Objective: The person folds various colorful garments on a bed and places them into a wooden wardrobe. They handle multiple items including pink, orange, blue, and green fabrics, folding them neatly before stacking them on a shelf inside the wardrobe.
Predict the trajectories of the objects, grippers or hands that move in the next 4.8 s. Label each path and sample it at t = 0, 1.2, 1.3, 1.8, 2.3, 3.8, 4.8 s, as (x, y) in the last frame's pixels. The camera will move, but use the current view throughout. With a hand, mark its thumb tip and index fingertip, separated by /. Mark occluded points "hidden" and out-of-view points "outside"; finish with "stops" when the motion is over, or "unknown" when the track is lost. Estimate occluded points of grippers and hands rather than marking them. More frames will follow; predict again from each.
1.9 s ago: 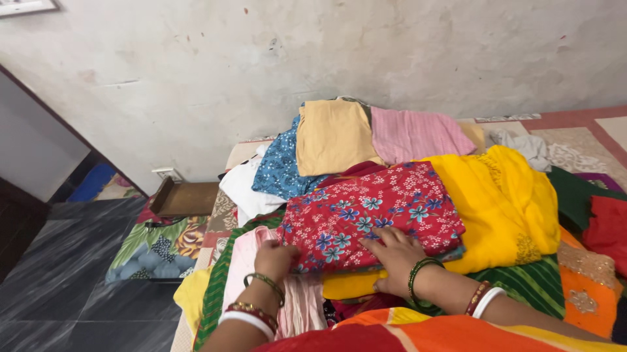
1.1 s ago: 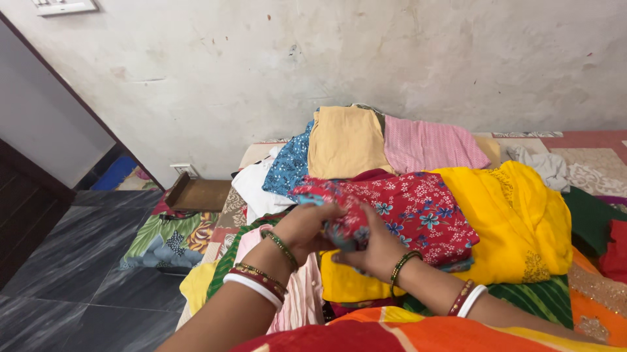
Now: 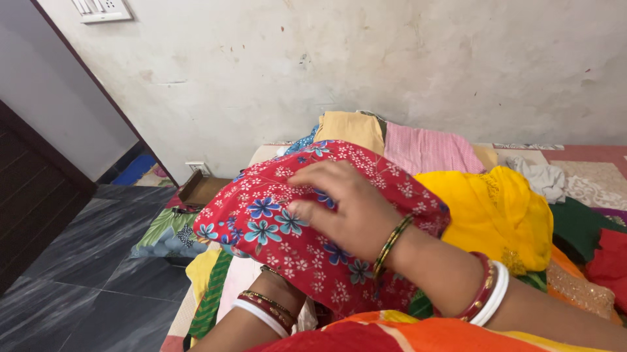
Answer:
red floral garment: (318, 223) (365, 332) outside outside outside hidden hidden
left hand: (308, 203)/(329, 199) (324, 298)/(355, 283) (312, 317)/(344, 300) outside outside unknown
right hand: (296, 211)/(295, 184) (466, 318)/(423, 305) (463, 347)/(418, 330) outside unknown

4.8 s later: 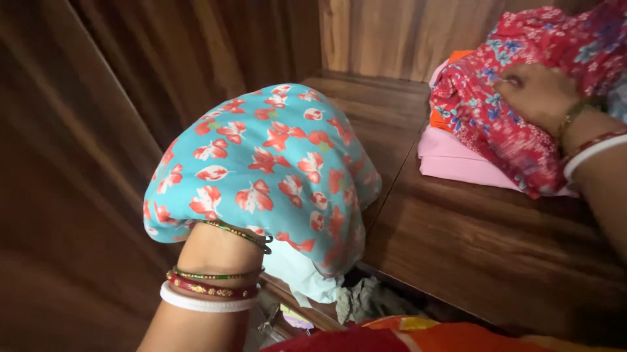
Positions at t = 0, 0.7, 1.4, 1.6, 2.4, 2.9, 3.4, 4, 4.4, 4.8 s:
red floral garment: (509, 98) (508, 112) (498, 122) (500, 118) (503, 118) (534, 120) (531, 116) (515, 121) (454, 179) (454, 179)
turquoise floral garment: (265, 171) (312, 181) (319, 176) (320, 179) hidden hidden hidden hidden hidden (508, 97)
left hand: (222, 136)/(239, 121) (309, 152)/(330, 141) (319, 156)/(341, 147) (321, 160)/(342, 151) unknown
right hand: (493, 81)/(503, 76) (526, 109)/(581, 91) (549, 95)/(554, 72) (547, 64)/(561, 46) (513, 107)/(525, 104) (530, 78)/(570, 66) (435, 137)/(438, 93) (471, 181)/(495, 147) (466, 189)/(492, 149) (522, 148)/(523, 127)

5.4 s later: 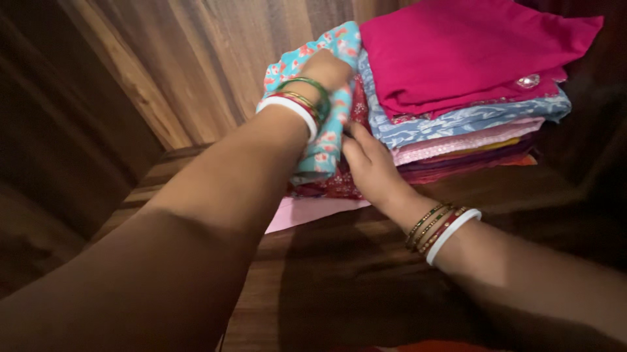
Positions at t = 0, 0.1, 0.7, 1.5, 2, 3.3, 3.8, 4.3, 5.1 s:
turquoise floral garment: (321, 103) (324, 97) (334, 108) (340, 110) (324, 111) (321, 97) hidden hidden hidden
left hand: (346, 71)/(332, 69) (339, 62)/(328, 63) (341, 62)/(342, 56) (340, 46)/(333, 48) (377, 80)/(363, 66) (215, 255)/(186, 241) outside unknown
right hand: (345, 136)/(338, 121) (347, 131)/(341, 118) (345, 138)/(364, 113) (363, 140)/(374, 117) (336, 142)/(344, 121) (223, 201)/(242, 189) outside unknown

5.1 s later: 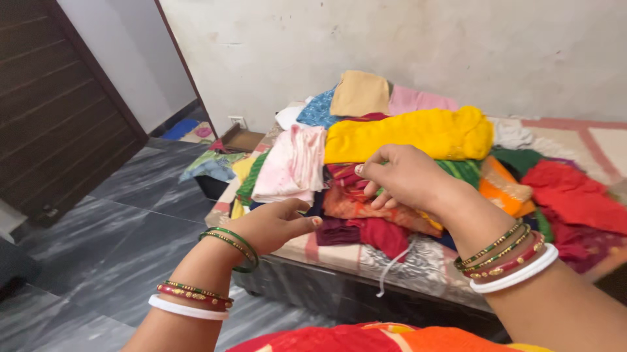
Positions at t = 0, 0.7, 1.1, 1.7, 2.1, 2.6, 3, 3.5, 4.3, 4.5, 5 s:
pale pink and white cloth: (292, 164) (292, 164) (292, 164) (292, 164) (288, 167) (286, 130) (288, 97) (290, 140) (331, 112) (329, 105) (321, 90)
light green floral cloth: hidden (288, 206) (288, 206) (279, 189) (273, 178) (265, 161) (271, 136) (296, 167) stops
left hand: (319, 223)/(308, 211) (276, 152)/(269, 159) (276, 168)/(264, 170) (260, 190)/(248, 188) (268, 187)/(254, 190) (269, 130)/(260, 126) (277, 95)/(269, 81) (273, 131)/(270, 128) (301, 129)/(292, 106) (322, 137)/(317, 113) (310, 109)/(309, 90)
right hand: (363, 170)/(367, 177) (333, 129)/(342, 133) (346, 154)/(351, 145) (346, 151)/(353, 145) (346, 151)/(352, 143) (347, 157)/(355, 148) (314, 150)/(313, 165) (316, 140)/(307, 152) (320, 74)/(303, 82) (320, 75)/(304, 82) (319, 71)/(306, 76)

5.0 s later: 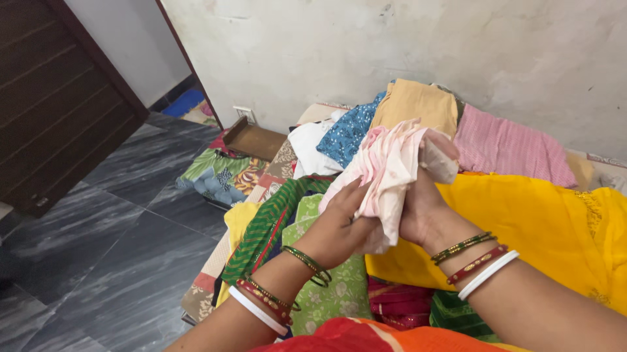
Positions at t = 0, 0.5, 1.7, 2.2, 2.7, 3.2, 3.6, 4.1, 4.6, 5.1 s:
pale pink and white cloth: (392, 176) (361, 188) (284, 202) (303, 205) (317, 151) (360, 217) (359, 212) (379, 218) (340, 204) (333, 196)
left hand: (374, 223)/(373, 180) (360, 209)/(360, 180) (267, 188)/(284, 193) (299, 195)/(295, 182) (274, 150)/(274, 141) (276, 229)/(282, 230) (286, 233)/(287, 234) (301, 249)/(300, 247) (314, 235)/(311, 230) (325, 207)/(323, 198)
right hand: (395, 147)/(370, 152) (353, 150)/(336, 158) (275, 200)/(285, 181) (304, 186)/(310, 181) (367, 125)/(364, 106) (445, 220)/(441, 215) (432, 182)/(425, 183) (458, 218)/(454, 223) (334, 202)/(336, 193) (337, 227)/(337, 200)

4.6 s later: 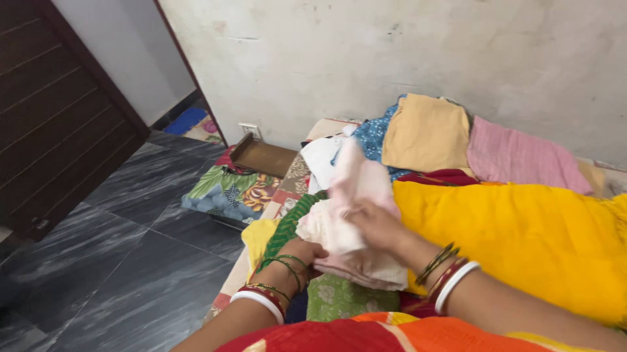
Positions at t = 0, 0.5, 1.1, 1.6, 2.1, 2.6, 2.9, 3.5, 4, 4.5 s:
pale pink and white cloth: (355, 220) (349, 212) (370, 205) (336, 195) (290, 216) (347, 240) (343, 243) (334, 243) (329, 237) (310, 256)
blue patterned garment: (372, 137) (372, 137) (372, 137) (372, 137) (372, 137) (372, 137) (372, 137) (353, 92) (365, 61) (331, 57)
left hand: (326, 250)/(322, 245) (339, 222)/(337, 213) (360, 239)/(325, 154) (324, 202)/(321, 178) (282, 182)/(289, 184) (352, 230)/(346, 237) (347, 233)/(350, 241) (338, 233)/(343, 243) (325, 227)/(327, 238) (288, 257)/(253, 249)
right hand: (348, 217)/(349, 208) (352, 243)/(351, 216) (370, 212)/(346, 206) (427, 164)/(414, 159) (418, 194)/(414, 197) (388, 180)/(387, 184) (379, 179)/(384, 173) (383, 180)/(383, 164) (411, 144)/(408, 147) (380, 151)/(371, 161)

